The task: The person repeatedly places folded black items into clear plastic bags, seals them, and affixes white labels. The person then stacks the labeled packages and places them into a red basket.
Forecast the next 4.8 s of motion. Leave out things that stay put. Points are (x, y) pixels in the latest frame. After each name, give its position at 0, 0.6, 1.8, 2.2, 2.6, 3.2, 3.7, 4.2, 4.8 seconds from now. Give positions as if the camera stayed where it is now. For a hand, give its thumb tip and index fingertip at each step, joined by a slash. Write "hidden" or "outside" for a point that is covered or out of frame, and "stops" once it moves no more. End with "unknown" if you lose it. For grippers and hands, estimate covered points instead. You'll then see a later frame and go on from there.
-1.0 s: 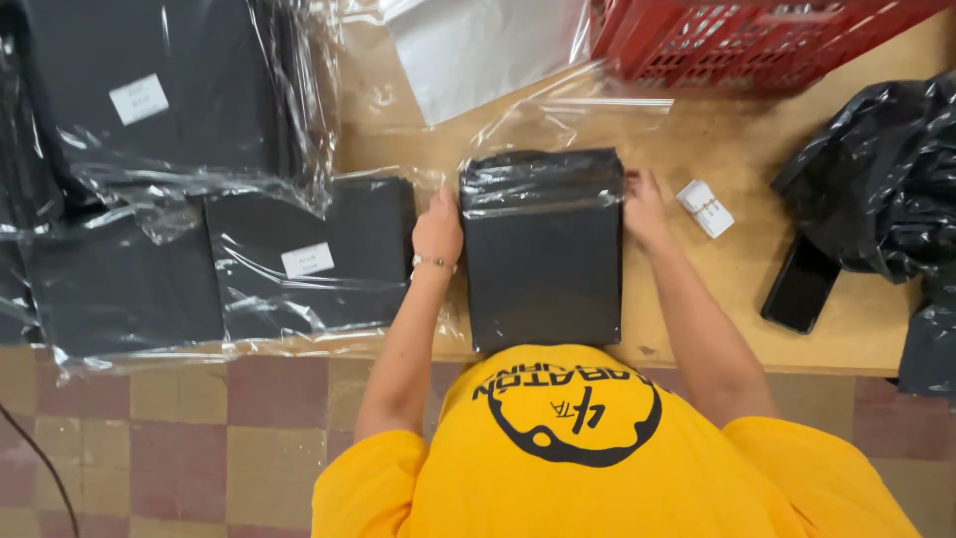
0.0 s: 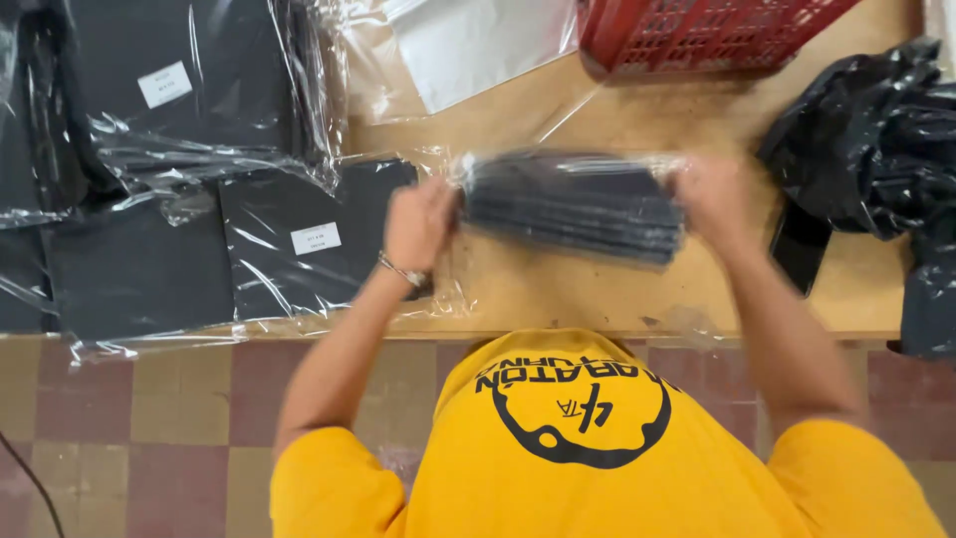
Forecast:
stack of folded black items in a clear plastic bag: (571, 206) (565, 92) (539, 171) stops
bundle of white labels: (694, 180) (694, 180) (645, 242) (623, 248) (614, 243) (608, 240) (607, 237) (607, 236) (691, 208)
left hand: (451, 193)/(455, 201) (438, 157)/(416, 185) (652, 249)/(643, 237) (625, 253)/(611, 241) (610, 246)/(595, 238) (602, 243)/(587, 235) (600, 238)/(587, 229) (600, 241)/(593, 250) (523, 231)/(523, 233)
right hand: (675, 172)/(685, 186) (747, 30)/(745, 56) (633, 245)/(673, 243) (614, 247)/(647, 244) (608, 243)/(636, 238) (602, 239)/(628, 234) (606, 239)/(627, 231) (604, 239)/(626, 228) (679, 217)/(712, 206)

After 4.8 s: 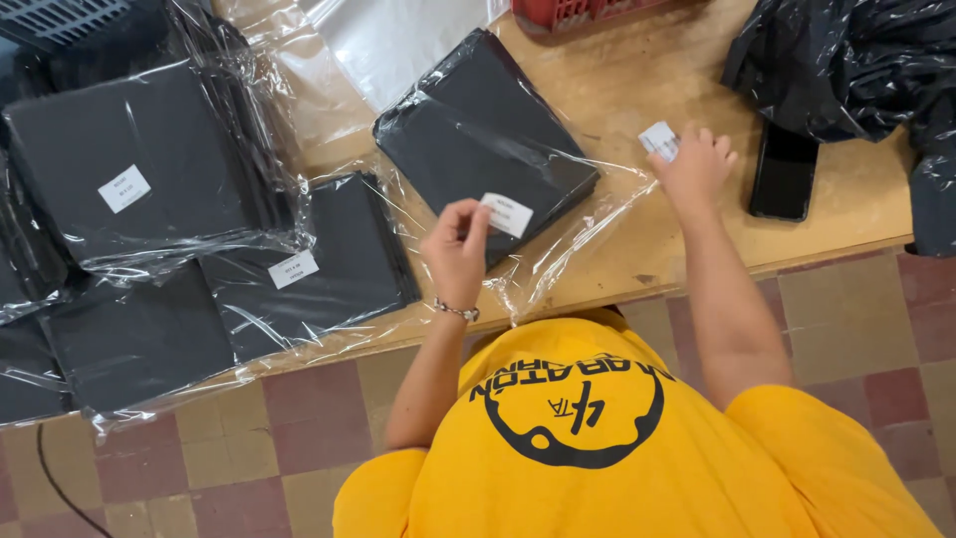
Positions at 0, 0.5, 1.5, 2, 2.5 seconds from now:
single white label: (506, 214) (569, 233) (466, 137) (475, 134) (475, 134)
left hand: (482, 208)/(481, 210) (557, 257)/(544, 250) (543, 294)/(538, 292) (436, 281)/(442, 277) (277, 326)/(293, 334)
right hand: (651, 156)/(682, 137) (578, 239)/(580, 230) (485, 133)/(502, 99) (658, 221)/(667, 207) (328, 220)/(316, 185)

